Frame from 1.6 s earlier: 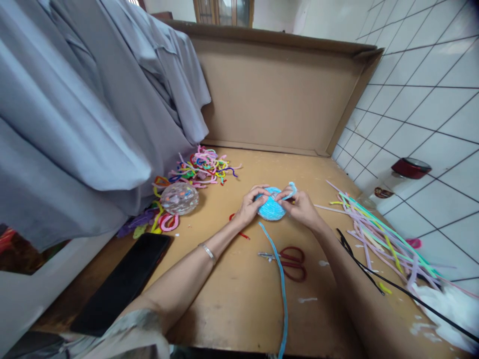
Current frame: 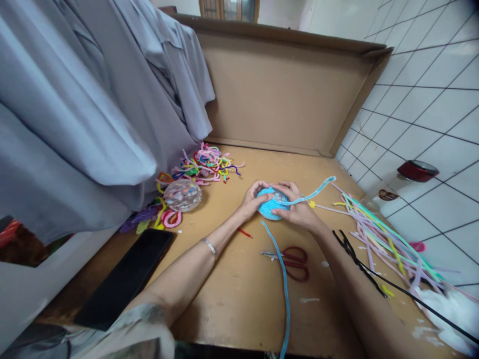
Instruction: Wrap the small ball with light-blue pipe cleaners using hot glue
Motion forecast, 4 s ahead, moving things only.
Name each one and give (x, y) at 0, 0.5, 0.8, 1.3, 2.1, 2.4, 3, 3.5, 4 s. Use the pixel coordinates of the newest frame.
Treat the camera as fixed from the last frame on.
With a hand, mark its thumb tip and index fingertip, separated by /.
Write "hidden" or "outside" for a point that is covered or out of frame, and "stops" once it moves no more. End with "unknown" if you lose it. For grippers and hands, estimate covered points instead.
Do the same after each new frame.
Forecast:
left hand: (272, 196)/(266, 189) (272, 197)/(267, 190) (272, 197)/(269, 193) (273, 195)/(271, 194) (274, 202)/(275, 192) (272, 202)/(274, 191) (272, 202)/(274, 189) (281, 211)/(273, 187) (280, 215)/(272, 184)

